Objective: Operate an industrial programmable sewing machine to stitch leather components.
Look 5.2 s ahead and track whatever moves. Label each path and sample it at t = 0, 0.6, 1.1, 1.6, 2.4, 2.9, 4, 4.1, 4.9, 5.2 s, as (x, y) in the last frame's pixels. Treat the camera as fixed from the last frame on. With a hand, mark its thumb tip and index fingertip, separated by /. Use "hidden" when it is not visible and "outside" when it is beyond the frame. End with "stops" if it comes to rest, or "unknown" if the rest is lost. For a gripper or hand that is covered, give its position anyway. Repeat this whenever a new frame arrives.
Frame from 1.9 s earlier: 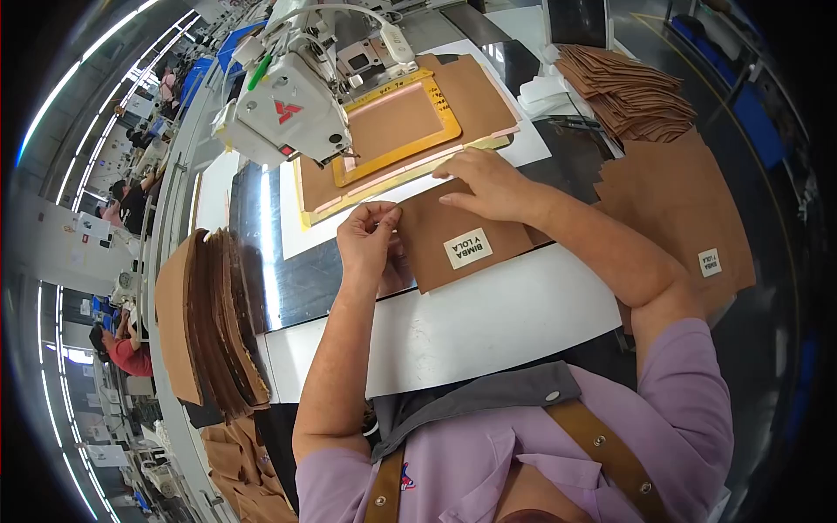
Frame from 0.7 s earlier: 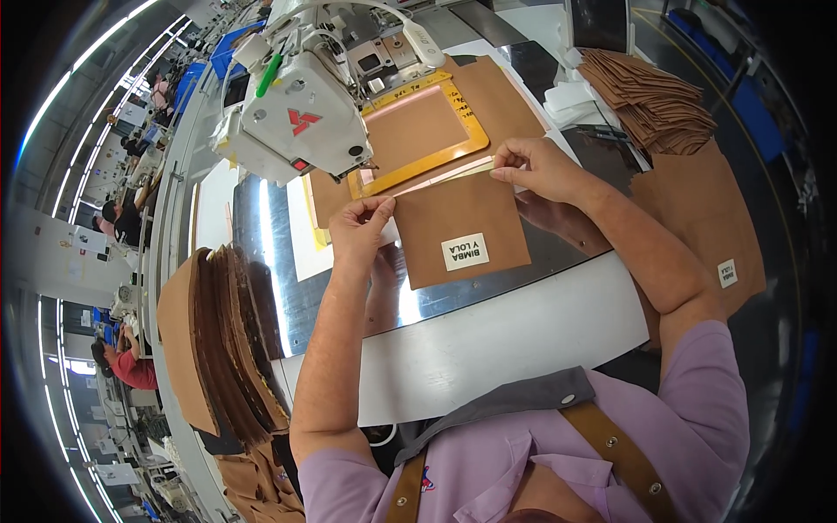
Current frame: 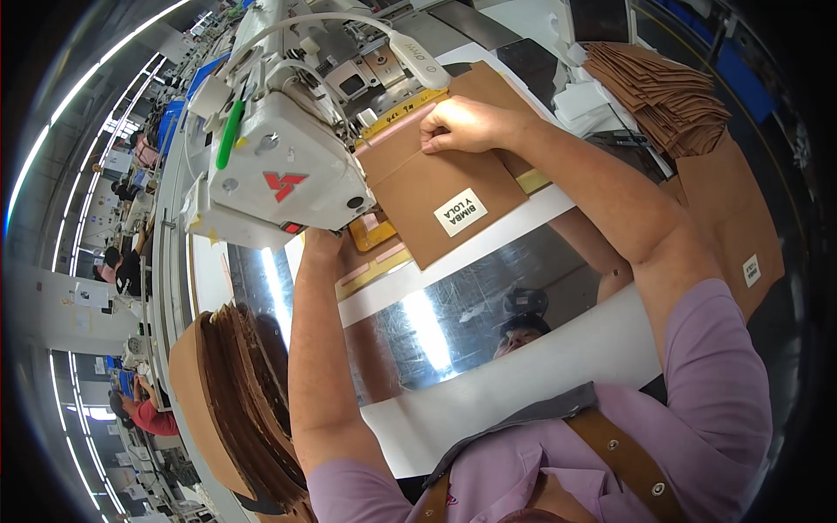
small brown pocket piece with BIMBA Y LOLA label: (438, 196) (416, 176) (421, 167) (419, 167) (407, 177) (415, 180) (403, 182) (405, 182) (407, 172) (407, 171)
left hand: (338, 195)/(332, 181) (328, 161)/(333, 168) (349, 159)/(349, 158) (350, 161)/(347, 159) (360, 180)/(356, 166) (367, 196)/(359, 180) (387, 246)/(382, 222) (387, 248)/(382, 223) (446, 257)/(413, 210) (441, 250)/(400, 206)
right hand: (426, 151)/(430, 145) (432, 122)/(440, 118) (437, 112)/(447, 112) (443, 109)/(443, 110) (404, 177)/(396, 153) (389, 185)/(379, 158) (388, 205)/(371, 158) (388, 205)/(370, 159) (390, 196)/(377, 154) (394, 197)/(380, 153)

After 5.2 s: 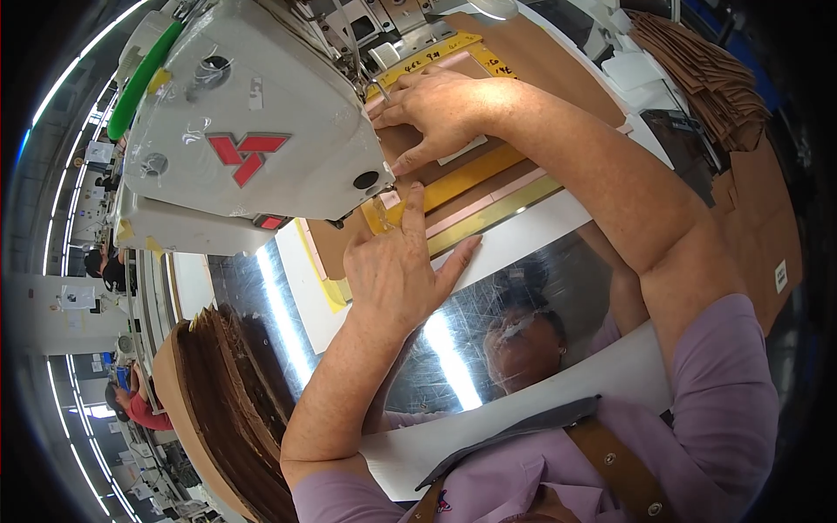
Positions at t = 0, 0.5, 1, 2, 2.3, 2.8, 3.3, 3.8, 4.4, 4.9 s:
small brown pocket piece with BIMBA Y LOLA label: (416, 140) (413, 137) (409, 136) (435, 166) (448, 189) (469, 220) (469, 225) (482, 211) (474, 212) (451, 220)
left hand: (466, 241)/(411, 184) (468, 235)/(404, 181) (459, 227)/(403, 174) (486, 294)/(434, 222) (497, 326)/(446, 252) (502, 356)/(464, 289) (473, 281)/(429, 215) (469, 282)/(445, 209) (454, 287)/(435, 214) (430, 296)/(414, 220)
right hand: (400, 172)/(379, 118) (403, 175)/(376, 120) (401, 170)/(375, 117) (419, 189)/(393, 146) (433, 204)/(408, 164) (446, 242)/(426, 198) (475, 250)/(441, 193) (508, 221)/(498, 152) (503, 228)/(489, 157) (498, 235)/(481, 165)

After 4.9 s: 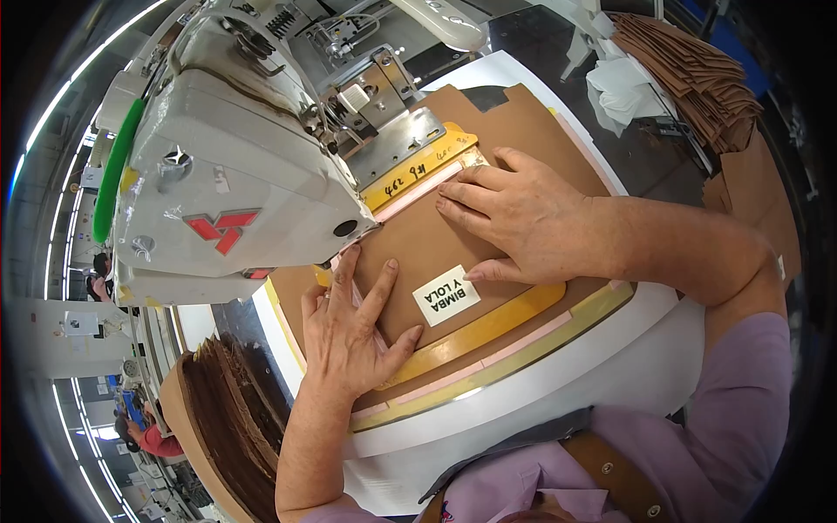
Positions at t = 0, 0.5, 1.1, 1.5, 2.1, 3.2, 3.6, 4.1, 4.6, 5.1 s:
small brown pocket piece with BIMBA Y LOLA label: (425, 261) (415, 273) (424, 267) (432, 265) (417, 274) (338, 316) (327, 314) (320, 291) (307, 269) (296, 280)
left hand: (411, 333)/(390, 264) (402, 329)/(363, 267) (420, 299)/(366, 246) (452, 272)/(430, 214) (459, 282)/(429, 221) (402, 305)/(382, 258) (403, 316)/(384, 267) (398, 315)/(382, 270) (382, 298)/(364, 253) (362, 337)/(330, 291)
right hand: (471, 275)/(452, 204) (469, 277)/(452, 205) (469, 280)/(450, 217) (484, 278)/(457, 217) (472, 187)/(461, 147) (460, 351)/(445, 330) (459, 341)/(428, 318) (437, 307)/(414, 284) (424, 276)/(391, 237) (416, 252)/(384, 212)

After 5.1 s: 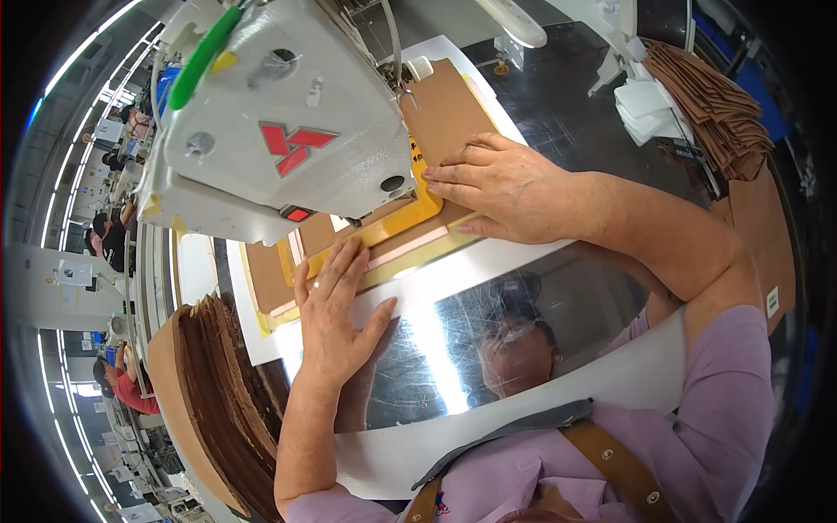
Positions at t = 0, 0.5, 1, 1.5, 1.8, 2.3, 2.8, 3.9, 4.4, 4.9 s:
small brown pocket piece with BIMBA Y LOLA label: (360, 209) (360, 209) (360, 209) (360, 209) (466, 147) (539, 166) (765, 276) (762, 288) stops
large brown leather panel: (445, 131) (445, 131) (445, 131) (445, 131) (462, 157) (536, 174) (747, 257) (751, 273) stops
thin white translucent strip: hidden hidden hidden hidden hidden hidden hidden (636, 99) (521, 219) (461, 230)
left hand: (392, 304)/(367, 252) (366, 346)/(324, 308) (356, 334)/(309, 309) (384, 258)/(343, 230) (366, 230)/(358, 224) (410, 277)/(398, 278) (704, 373)/(712, 368) (497, 332)/(462, 296) (503, 253)/(473, 232) (415, 240)/(398, 233)
right hand: (463, 226)/(437, 184) (464, 218)/(440, 183) (532, 155)/(543, 113) (581, 144)/(582, 126) (546, 138)/(552, 137) (635, 126)/(631, 132) unknown

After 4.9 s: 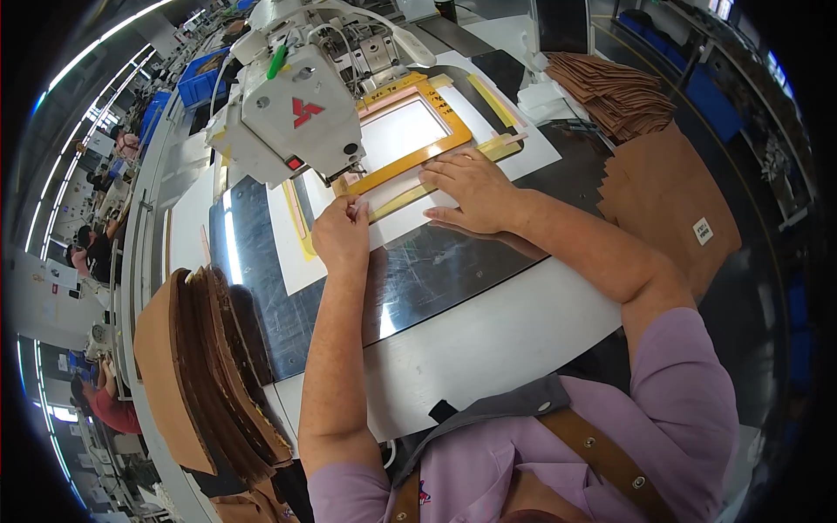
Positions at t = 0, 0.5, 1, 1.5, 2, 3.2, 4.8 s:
thin white translucent strip: (396, 194) (408, 188) (410, 183) (406, 188) (405, 187) (398, 198) (398, 198)
left hand: (364, 207)/(352, 203) (432, 219)/(384, 183) (428, 215)/(388, 181) (441, 211)/(390, 178) (437, 210)/(385, 181) (283, 240)/(252, 231) (181, 313)/(184, 305)
right hand: (430, 213)/(426, 176) (428, 214)/(431, 167) (428, 214)/(436, 163) (435, 209)/(436, 160) (433, 216)/(435, 161) (434, 156)/(462, 129) (438, 184)/(437, 184)

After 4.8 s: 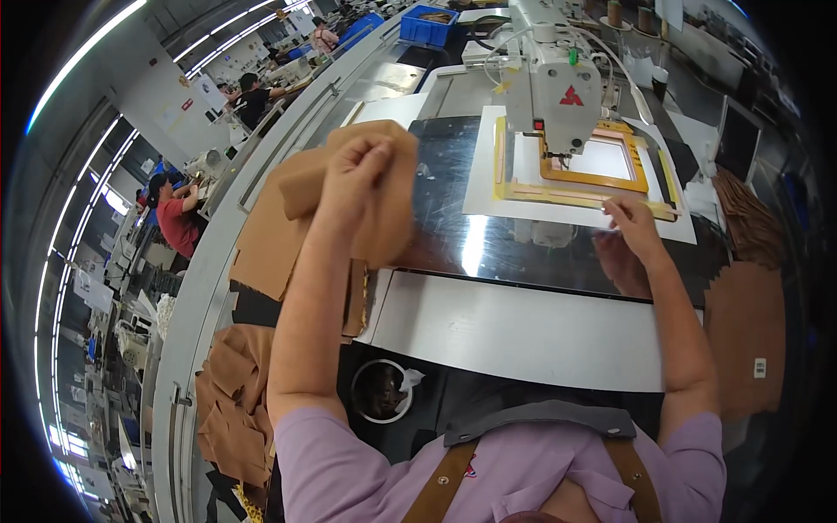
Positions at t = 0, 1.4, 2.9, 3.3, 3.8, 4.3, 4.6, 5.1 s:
large brown leather panel: (366, 190) (564, 308) (579, 269) (576, 237) (574, 192) (582, 175) (577, 170) (582, 168)
left hand: (374, 158)/(379, 156) (562, 285)/(553, 235) (507, 182)/(498, 188) (496, 158)/(491, 154) (497, 154)/(496, 148) (508, 164)/(496, 151) (511, 156)/(499, 163) (506, 155)/(500, 161)
right hand: (603, 204)/(601, 205) (592, 247)/(585, 239) (638, 193)/(645, 202) (626, 156)/(633, 164) (617, 113)/(621, 116) (640, 169)/(645, 155) stops

